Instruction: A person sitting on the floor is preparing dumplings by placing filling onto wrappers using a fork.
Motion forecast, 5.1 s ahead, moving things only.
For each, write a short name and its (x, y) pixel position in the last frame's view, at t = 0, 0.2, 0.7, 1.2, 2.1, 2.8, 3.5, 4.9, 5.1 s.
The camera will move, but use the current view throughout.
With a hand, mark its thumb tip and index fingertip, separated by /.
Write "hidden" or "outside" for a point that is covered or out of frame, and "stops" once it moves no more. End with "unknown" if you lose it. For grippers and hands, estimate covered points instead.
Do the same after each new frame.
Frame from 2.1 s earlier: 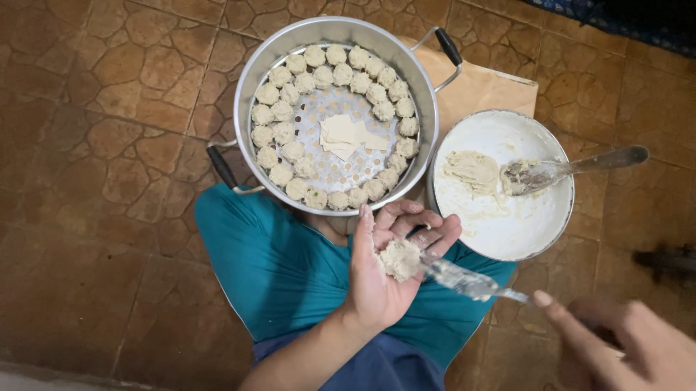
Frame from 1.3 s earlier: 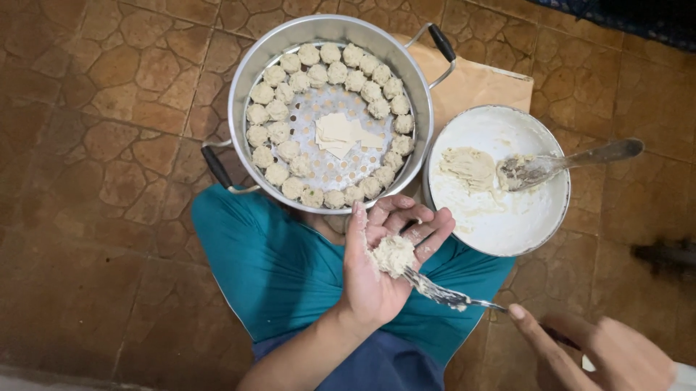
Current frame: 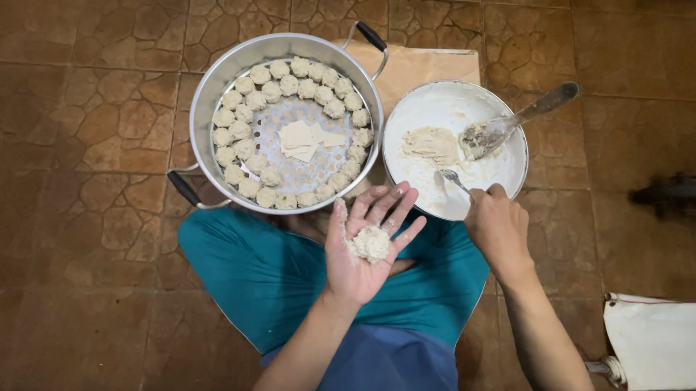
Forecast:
round filled dumpling: (372, 243) (375, 244) (376, 246) (359, 247) (323, 178) (290, 183) stops
left hand: (339, 198)/(380, 190) (344, 197)/(384, 187) (334, 199)/(387, 189) (319, 202)/(371, 188) (315, 218)/(337, 217) (307, 215)/(325, 220) (313, 214)/(329, 218) stops
right hand: (476, 201)/(474, 203) (474, 202)/(472, 203) (406, 281)/(414, 240) (352, 266)/(336, 222) (324, 187)/(304, 155) (290, 194)/(276, 163) (302, 164)/(279, 160) (315, 167)/(294, 154) (319, 154)/(310, 144)

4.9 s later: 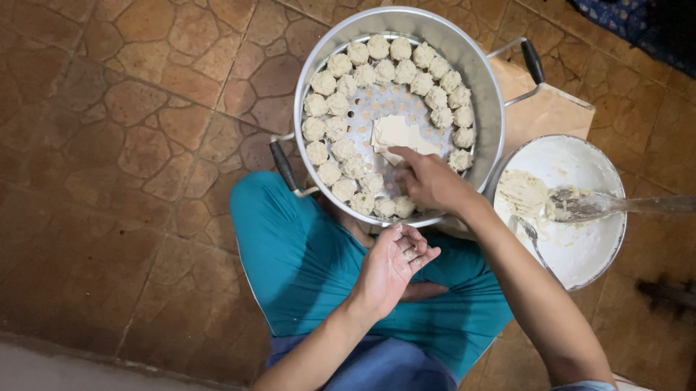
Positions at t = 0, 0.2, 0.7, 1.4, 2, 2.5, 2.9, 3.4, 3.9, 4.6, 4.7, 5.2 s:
metal fork: (539, 253) (539, 253) (539, 253) (539, 253) (539, 253) (539, 253) (539, 253) (539, 253) (535, 249) (565, 228) (558, 222) (542, 220)
square dumpling wrapper: hidden hidden hidden (462, 220) (458, 269) (470, 277) (508, 291) (507, 285) (491, 256) (505, 236) stops
left hand: (398, 227)/(414, 238) (399, 228)/(415, 238) (399, 223)/(417, 234) (376, 207)/(421, 197) (411, 224)/(476, 204) (436, 227)/(507, 213) (478, 233)/(548, 238) (505, 244)/(542, 237) (498, 249)/(516, 204) (512, 228)/(528, 184) stops
right hand: (409, 174)/(388, 150) (412, 158)/(403, 143) (403, 149)/(395, 132) (443, 206)/(437, 209) (469, 286)/(465, 284) (509, 315)/(507, 296) (507, 314)/(511, 299) (515, 307)/(510, 290) (537, 257)/(542, 239) (576, 254)/(573, 247) (566, 248)/(564, 242) (549, 240)/(549, 231)

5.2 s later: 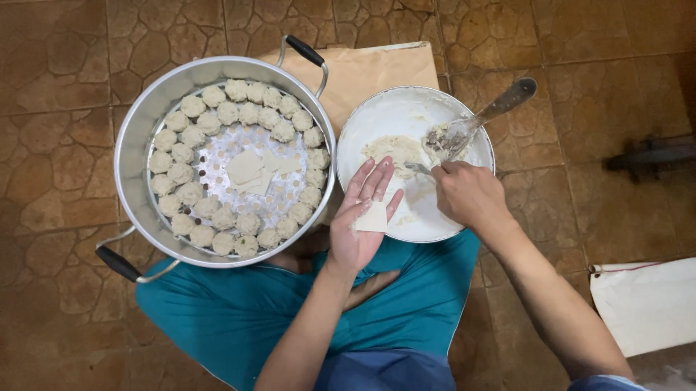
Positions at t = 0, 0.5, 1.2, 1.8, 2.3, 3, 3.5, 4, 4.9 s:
metal fork: (431, 173) (432, 175) (461, 189) (433, 227) (451, 220) (450, 234) (451, 248) (458, 245) (476, 181)
square dumpling wrapper: (371, 217) (371, 216) (371, 216) (386, 230) (405, 219) (410, 247) (410, 270) (411, 265) (388, 221)
left hand: (373, 204)/(370, 159) (371, 203)/(369, 159) (369, 203)/(367, 159) (378, 210)/(397, 173) (391, 221)/(402, 209) (388, 231)/(425, 237) (403, 253)/(429, 268) (401, 250)/(428, 256) (373, 214)/(401, 212)
right hand: (444, 188)/(443, 179) (441, 181)/(443, 181) (469, 192)/(461, 186) (454, 231)/(444, 231) (467, 227)/(457, 228) (469, 230)/(456, 231) (479, 240)/(455, 246) (488, 236)/(466, 240) (494, 187)/(491, 188)

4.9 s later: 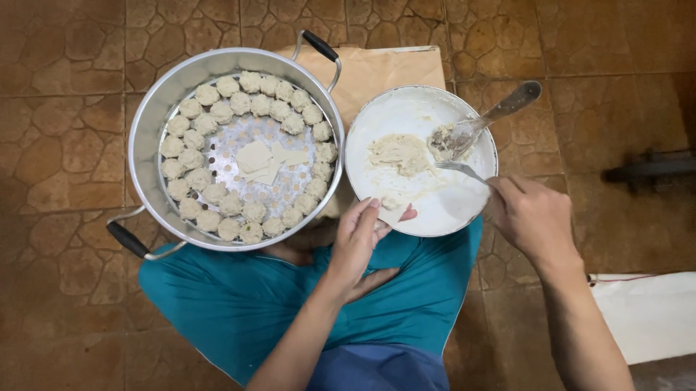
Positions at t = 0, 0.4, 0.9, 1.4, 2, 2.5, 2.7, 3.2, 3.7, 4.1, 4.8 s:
metal fork: (478, 178) (446, 169) (437, 174) (451, 172) (452, 168) (441, 174) (448, 175) (464, 182) (446, 215) (453, 218) (445, 230)
square dumpling wrapper: (393, 210) (389, 208) (387, 209) (385, 209) (386, 207) (387, 208) (387, 207) (388, 205) (400, 237) (403, 233) (398, 265)
left hand: (378, 202)/(405, 201) (372, 203)/(387, 192) (375, 201)/(385, 190) (372, 205)/(387, 193) (373, 202)/(387, 190) (374, 204)/(388, 191) (373, 200)/(386, 189) (373, 198)/(400, 201) (390, 218)/(420, 235) (384, 229)/(382, 254) (392, 250)/(414, 263)
right hand: (495, 184)/(493, 185) (466, 185)/(463, 186) (448, 182)/(453, 185) (463, 179)/(467, 181) (475, 180)/(467, 182) (452, 179)/(459, 183) (455, 178)/(459, 184) (479, 187)/(464, 184) (481, 211)/(451, 213) (488, 211)/(457, 215) (485, 215)/(445, 227)

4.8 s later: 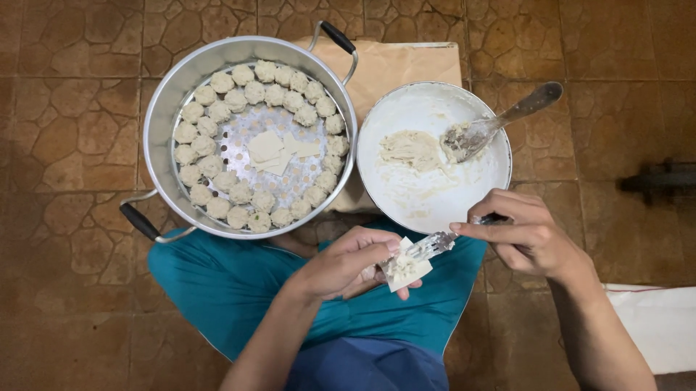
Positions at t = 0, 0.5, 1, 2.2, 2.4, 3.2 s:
metal fork: (455, 232) (475, 227) (449, 240) (465, 227) (453, 238) (450, 241)
square dumpling wrapper: (405, 265) (386, 260) (397, 236) (393, 237) stops
left hand: (400, 249)/(421, 264) (376, 243)/(396, 263) (383, 223)/(410, 216) (378, 229)/(401, 218) (377, 226)/(402, 217) (380, 226)/(409, 226)
right hand: (496, 219)/(454, 229) (511, 227)/(481, 223) (502, 248)/(458, 237) (518, 235)/(474, 221) (495, 239)/(465, 233) (474, 228)/(466, 237)

